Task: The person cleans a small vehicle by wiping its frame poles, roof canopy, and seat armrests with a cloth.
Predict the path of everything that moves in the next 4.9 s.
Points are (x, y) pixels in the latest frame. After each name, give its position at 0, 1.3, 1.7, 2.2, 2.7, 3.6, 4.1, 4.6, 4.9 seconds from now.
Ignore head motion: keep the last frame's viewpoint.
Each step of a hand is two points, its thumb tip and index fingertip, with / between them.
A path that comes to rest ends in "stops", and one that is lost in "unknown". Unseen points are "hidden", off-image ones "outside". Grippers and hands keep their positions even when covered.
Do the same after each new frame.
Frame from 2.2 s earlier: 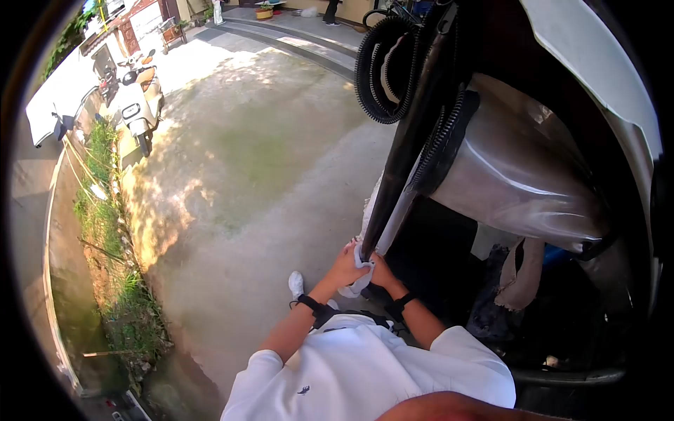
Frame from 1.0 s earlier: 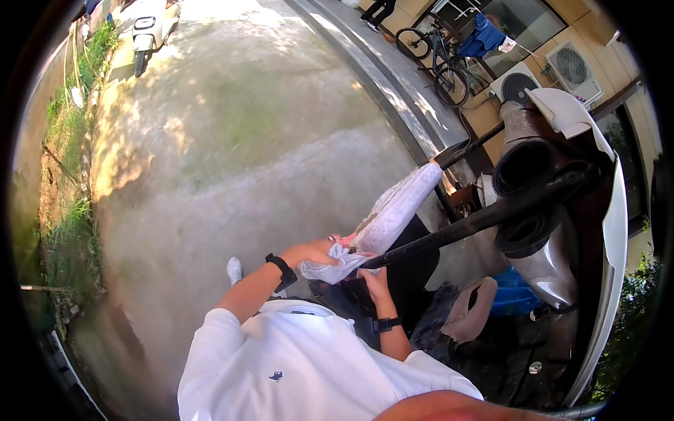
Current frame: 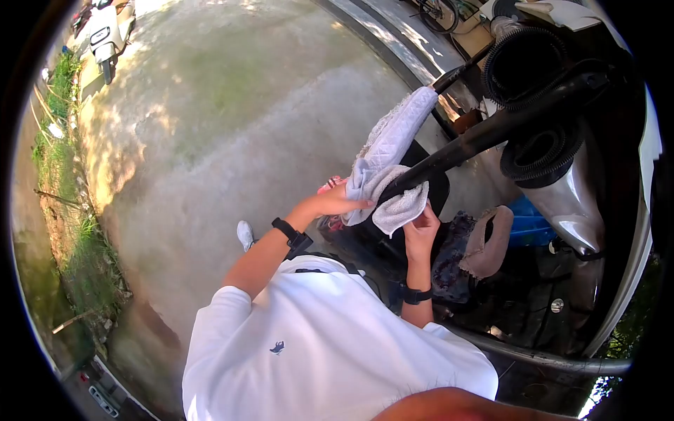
light grey cleaning cloth: (388, 198) (432, 132) (389, 183) (369, 181) (377, 112) (476, 58) (492, 60) (460, 74) (433, 106)
left hand: (373, 201)/(377, 183) (406, 172)/(431, 166) (373, 175)/(380, 183) (336, 153)/(351, 124) (349, 105)/(358, 103) (471, 51)/(475, 36) (489, 64)/(489, 55) (461, 83)/(464, 71) (432, 111)/(430, 106)
right hand: (399, 210)/(407, 198) (402, 147)/(398, 132) (363, 187)/(367, 174) (336, 147)/(333, 142) (409, 86)/(415, 88) (467, 56)/(470, 61) (482, 50)/(491, 57) (458, 71)/(463, 72) (435, 95)/(441, 102)

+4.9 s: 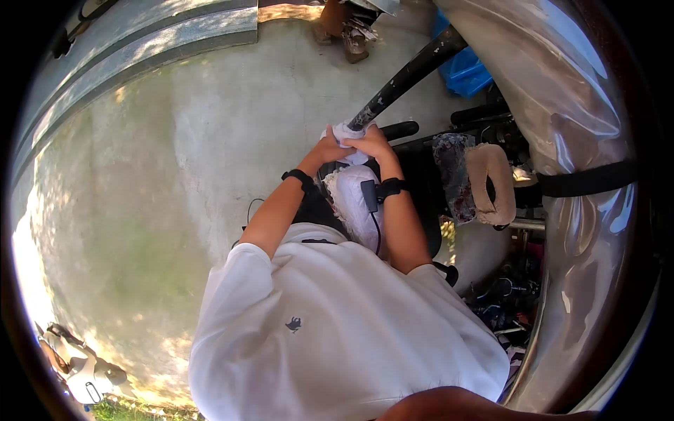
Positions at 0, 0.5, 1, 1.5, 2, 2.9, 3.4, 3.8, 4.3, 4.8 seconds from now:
light grey cleaning cloth: (348, 141) (442, 55) (428, 72) (390, 105) (421, 63) (427, 50) (364, 116) (340, 143) (384, 137) (367, 142)
left hand: (350, 146)/(334, 126) (444, 82)/(435, 26) (424, 101)/(418, 75) (384, 123)/(376, 103) (391, 88)/(403, 67) (428, 87)/(426, 60) (368, 133)/(367, 122) (327, 152)/(330, 141) (322, 160)/(325, 152) (349, 123)/(354, 85)
right hand: (343, 141)/(351, 128) (443, 39)/(473, 39) (445, 56)/(445, 58) (397, 98)/(403, 97) (419, 62)/(427, 56) (399, 65)/(432, 69) (367, 127)/(371, 108) (344, 152)/(344, 130) (409, 127)/(399, 116) (367, 148)/(359, 132)

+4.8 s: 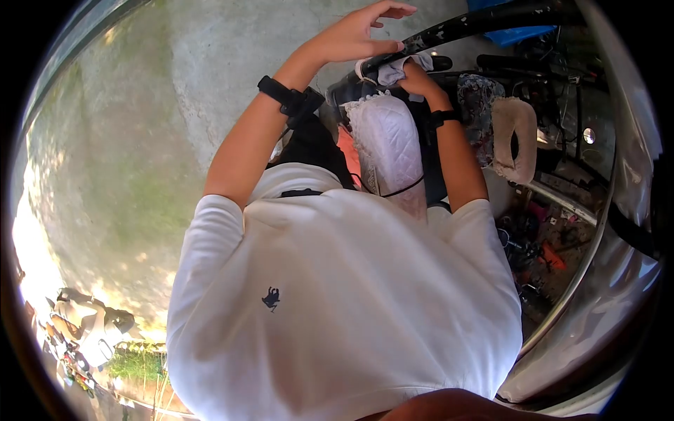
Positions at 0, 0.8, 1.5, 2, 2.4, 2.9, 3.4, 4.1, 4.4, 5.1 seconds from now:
light grey cleaning cloth: (398, 69) (400, 81) (349, 79) (355, 98) (328, 95) (353, 95) (362, 88) (315, 104) (357, 90) (355, 97)
left hand: (394, 49)/(404, 6) (453, 55)/(454, 32) (338, 70)/(342, 60) (367, 90)/(369, 87) (328, 73)/(337, 82) (348, 99)/(359, 91) (363, 90)/(369, 83) (314, 84)/(315, 77) (352, 90)/(367, 73) (350, 87)/(363, 77)
right hand: (397, 76)/(390, 58) (407, 82)/(395, 72) (453, 112)/(448, 89) (440, 103)/(431, 89) (401, 92)/(387, 86) (402, 92)/(389, 77) (430, 98)/(419, 87) (511, 139)/(502, 120) (520, 165)/(521, 152) (392, 125)/(407, 114)

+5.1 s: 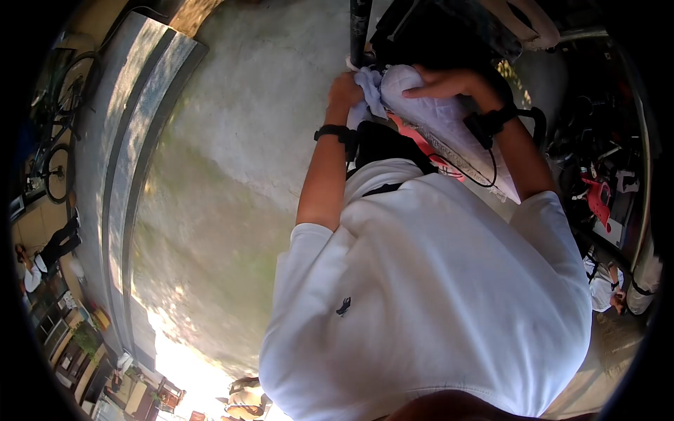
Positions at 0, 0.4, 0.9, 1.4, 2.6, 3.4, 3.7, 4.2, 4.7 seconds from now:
light grey cleaning cloth: (366, 92) (355, 80) (349, 98) (363, 23) outside outside outside outside (361, 12)
left hand: (355, 88)/(357, 71) (364, 84)/(375, 54) (338, 94)/(336, 80) outside outside outside/(234, 0) (370, 6)/outside (383, 4)/outside (374, 32)/(361, 13)
right hand: (405, 96)/(413, 72) (394, 61)/(394, 47) (385, 33)/(362, 25) outside (407, 2)/(400, 30) outside outside outside (371, 10)/outside

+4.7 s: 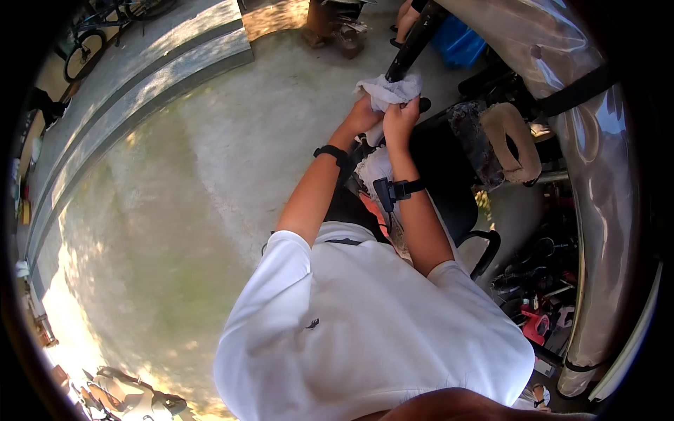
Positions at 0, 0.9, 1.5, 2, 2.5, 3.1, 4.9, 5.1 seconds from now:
light grey cleaning cloth: (388, 92) (343, 137) (316, 158) (361, 120) (371, 111) (421, 197) hidden (485, 338)
left hand: (387, 113)/(387, 94) (330, 147)/(331, 135) (313, 143)/(317, 142) (367, 111)/(365, 104) (385, 112)/(369, 90) (435, 191)/(425, 174) unknown
right hand: (395, 90)/(399, 80) (342, 141)/(349, 132) (323, 144)/(319, 146) (379, 143)/(379, 131) (385, 184)/(411, 162) (425, 298)/(452, 278) unknown

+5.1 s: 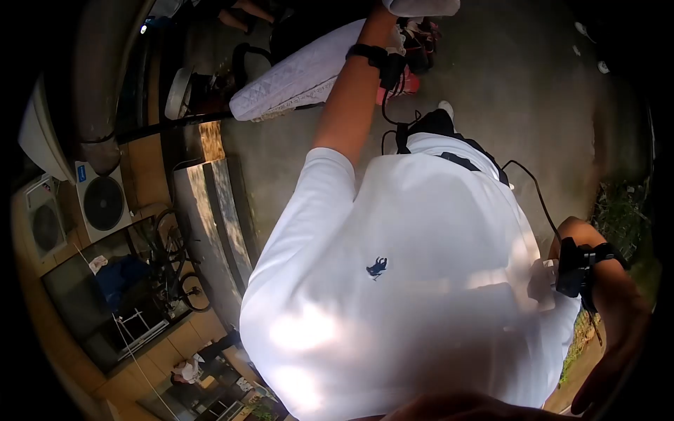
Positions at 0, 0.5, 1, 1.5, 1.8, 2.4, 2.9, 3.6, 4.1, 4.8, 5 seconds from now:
light grey cleaning cloth: (423, 7) outside outside outside outside (418, 6) hidden hidden (32, 140) (40, 162) hidden
left hand: outside outside (440, 14)/outside outside outside (428, 7)/outside outside (50, 158)/(33, 165) (72, 173)/(54, 182) (56, 166)/(34, 182) unknown

